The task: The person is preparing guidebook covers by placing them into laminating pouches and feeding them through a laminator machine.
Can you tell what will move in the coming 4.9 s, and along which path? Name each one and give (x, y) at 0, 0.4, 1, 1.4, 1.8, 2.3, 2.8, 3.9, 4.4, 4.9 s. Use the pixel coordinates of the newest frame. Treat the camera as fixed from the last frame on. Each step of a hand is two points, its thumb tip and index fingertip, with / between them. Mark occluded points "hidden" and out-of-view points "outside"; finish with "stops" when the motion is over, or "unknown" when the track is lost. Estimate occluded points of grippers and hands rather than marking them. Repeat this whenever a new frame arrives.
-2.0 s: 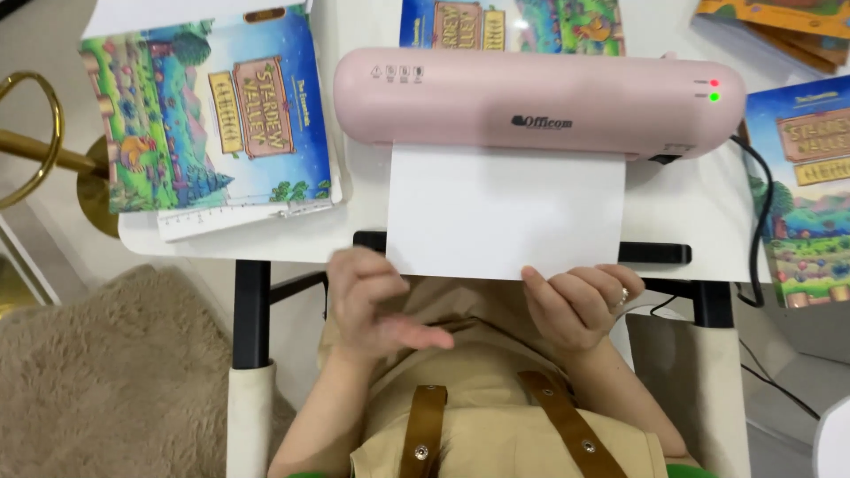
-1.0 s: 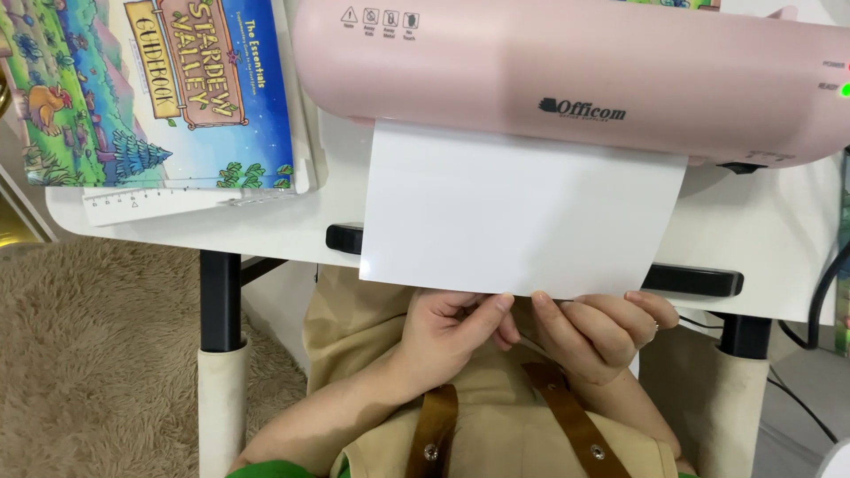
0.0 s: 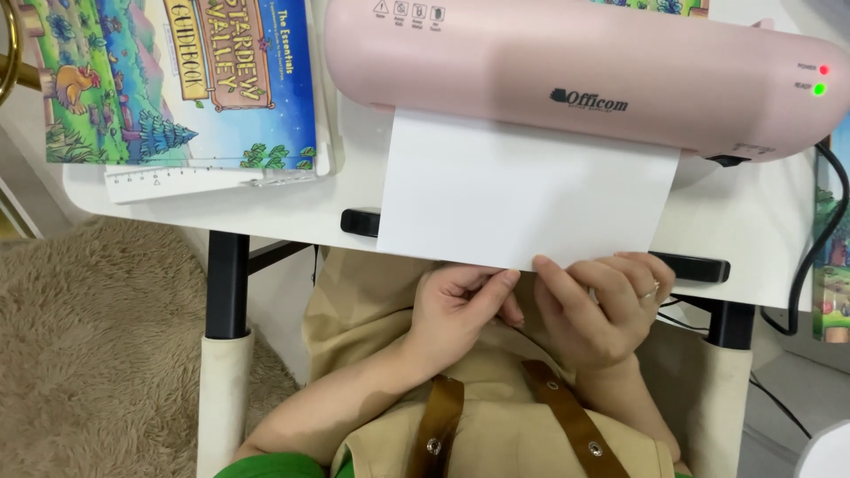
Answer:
Stardew Valley guidebook cover sheet with a white half: (529, 183) (523, 182) (521, 181) (521, 181) (520, 191) (518, 204) stops
left hand: (519, 275)/(530, 285) (517, 274)/(529, 277) (512, 275)/(525, 267) (507, 278)/(523, 271) (476, 322)/(476, 301) (436, 267)/(389, 165) (434, 255)/(385, 156) (440, 247)/(350, 127) (449, 244)/(334, 106) (449, 240)/(339, 106)
right hand: (544, 254)/(539, 266) (534, 262)/(540, 263) (526, 268)/(537, 252) (527, 280)/(572, 253) (667, 225)/(671, 211) (600, 282)/(659, 194) (592, 283)/(668, 190) (599, 277)/(712, 178) (597, 279)/(769, 166) (593, 271)/(775, 167)

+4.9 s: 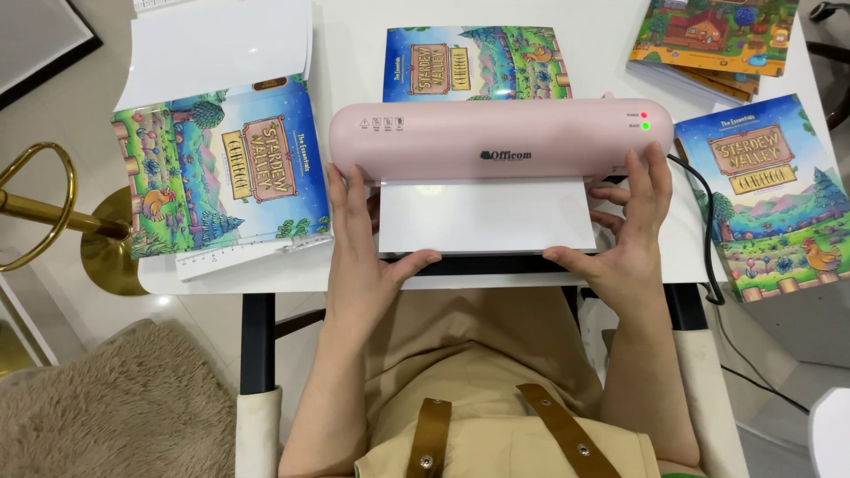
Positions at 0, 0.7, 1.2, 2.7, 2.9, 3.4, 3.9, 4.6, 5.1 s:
Stardew Valley guidebook cover sheet with a white half: (483, 211) (484, 210) (483, 210) (482, 207) (483, 208) (484, 207) (483, 77) stops
left hand: (437, 251)/(349, 168) (436, 246)/(352, 170) (435, 243)/(354, 169) (436, 236)/(363, 167) (436, 236)/(363, 167) (463, 252)/(409, 183) (474, 238)/(463, 138) (470, 233)/(463, 137) (471, 228)/(463, 135)
right hand: (546, 254)/(631, 157) (546, 248)/(626, 158) (544, 249)/(619, 159) (538, 241)/(613, 158) (540, 240)/(612, 160) (539, 235)/(621, 163) (521, 235)/(572, 137) (507, 226)/(565, 131) (506, 222)/(567, 129)

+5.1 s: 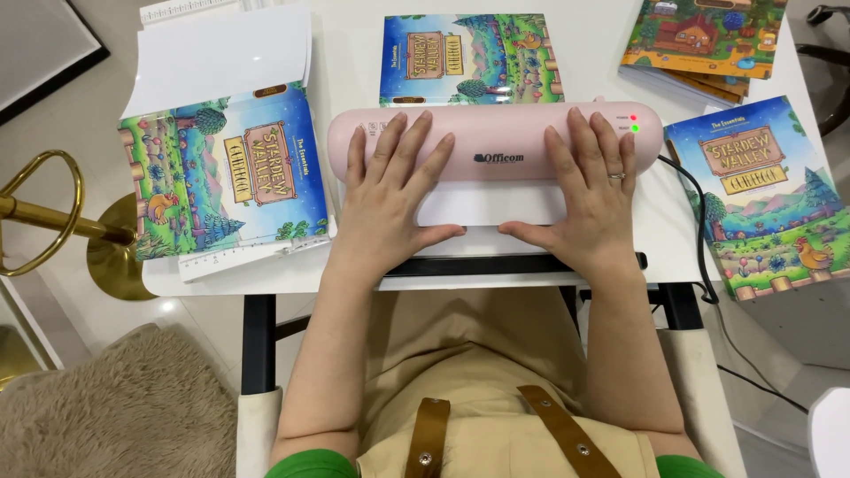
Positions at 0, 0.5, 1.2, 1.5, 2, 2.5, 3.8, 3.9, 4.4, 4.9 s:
left hand: (462, 229)/(450, 138) (466, 225)/(451, 137) (467, 221)/(451, 138) (469, 218)/(451, 138) (469, 215)/(450, 138) (469, 213)/(450, 139) (465, 205)/(448, 136) (464, 205)/(448, 136) (464, 203)/(437, 127) (466, 199)/(439, 125)
right hand: (495, 222)/(551, 131) (497, 220)/(552, 130) (499, 218)/(550, 133) (499, 214)/(551, 134) (500, 212)/(550, 134) (502, 210)/(550, 134) (500, 203)/(549, 135) (501, 202)/(549, 134) (501, 200)/(550, 134) (502, 195)/(551, 135)

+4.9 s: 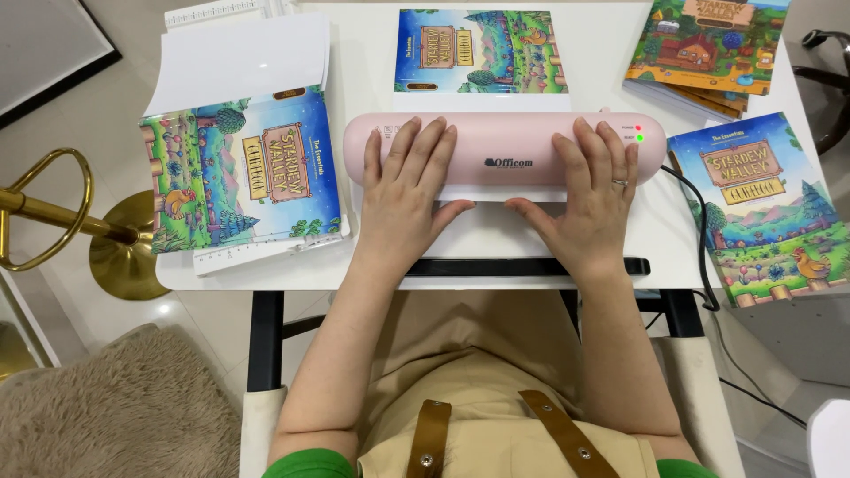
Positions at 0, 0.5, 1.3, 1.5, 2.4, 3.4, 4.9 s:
Stardew Valley guidebook cover sheet with a white half: (481, 90) (482, 89) (482, 87) (482, 87) (481, 84) (481, 68) (481, 56)
left hand: (474, 201)/(451, 129) (476, 196)/(452, 129) (473, 189)/(452, 130) (473, 187)/(450, 131) (473, 184)/(450, 131) (405, 94)/(387, 68) (388, 105)/(390, 76)
right hand: (509, 197)/(558, 140) (507, 195)/(557, 140) (507, 189)/(557, 140) (507, 188)/(557, 141) (507, 183)/(556, 140) (573, 98)/(578, 77) (576, 88)/(573, 91)

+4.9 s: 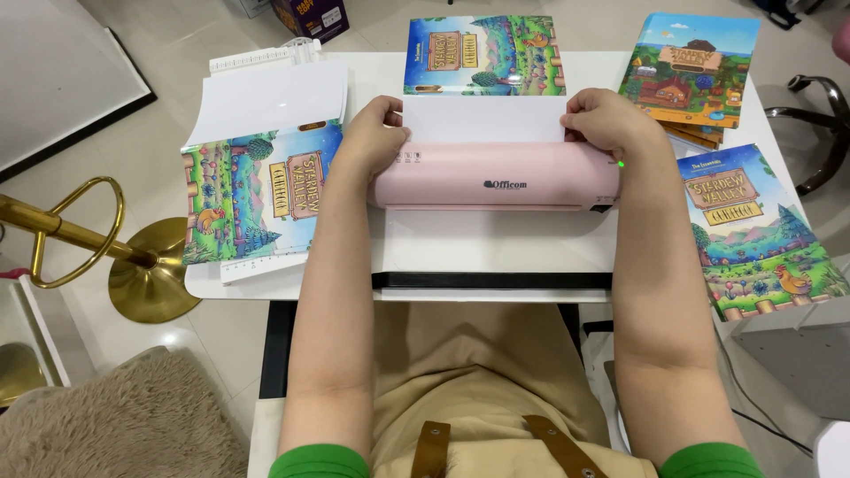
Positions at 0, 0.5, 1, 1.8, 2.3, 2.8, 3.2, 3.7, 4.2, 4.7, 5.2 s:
Stardew Valley guidebook cover sheet with a white half: (483, 94) (484, 91) (485, 88) (483, 83) (482, 82) (482, 84) (483, 80) (483, 78) stops
left hand: (401, 136)/(403, 111) (400, 134)/(404, 107) (399, 137)/(402, 103) (398, 136)/(401, 98) (394, 136)/(399, 94) (396, 135)/(405, 116) (402, 137)/(400, 106) (399, 136)/(413, 121) (396, 137)/(411, 117) (398, 137)/(409, 108) (398, 135)/(395, 102)
right hand: (567, 121)/(565, 123) (565, 123)/(565, 121) (563, 134)/(565, 115) (561, 126)/(565, 112) (555, 137)/(564, 120) (556, 136)/(562, 121) (563, 129)/(565, 126) (563, 123)/(565, 125) (563, 119)/(563, 120) stops

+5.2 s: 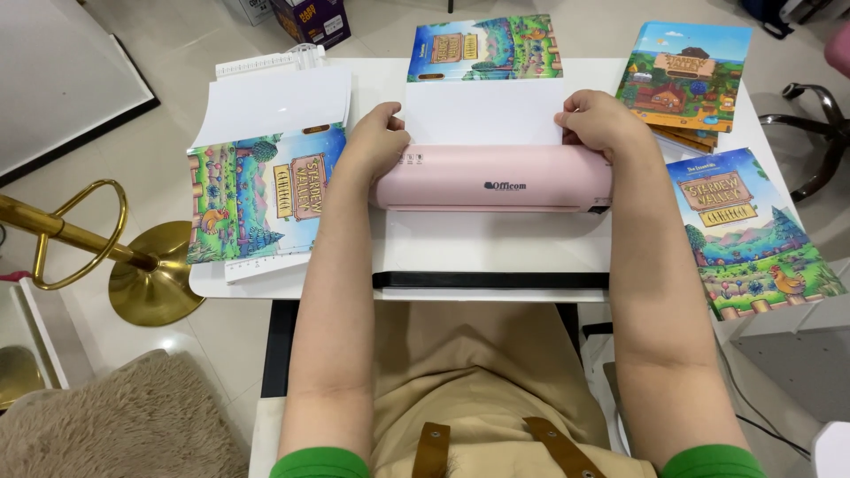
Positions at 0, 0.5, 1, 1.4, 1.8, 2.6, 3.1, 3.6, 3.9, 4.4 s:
Stardew Valley guidebook cover sheet with a white half: (485, 81) (488, 78) (543, 35) (608, 79) (632, 125) (623, 148) (616, 144) (549, 160) (575, 140) (554, 141)
left hand: (400, 142)/(398, 109) (401, 142)/(403, 118) (404, 124)/(405, 100) (505, 193)/(479, 145) (513, 231)/(510, 216) (476, 238)/(479, 236) (468, 239)/(471, 239) (423, 214)/(418, 206) (341, 290)/(446, 212) (474, 229)/(464, 218)
right hand: (562, 121)/(562, 120) (561, 126)/(564, 119) (603, 63)/(612, 50) (605, 188)/(621, 165) (607, 254)/(632, 218) (566, 279)/(603, 254) (557, 276)/(594, 241) (615, 242)/(630, 234) (603, 243)/(609, 242) (590, 248)/(593, 232)

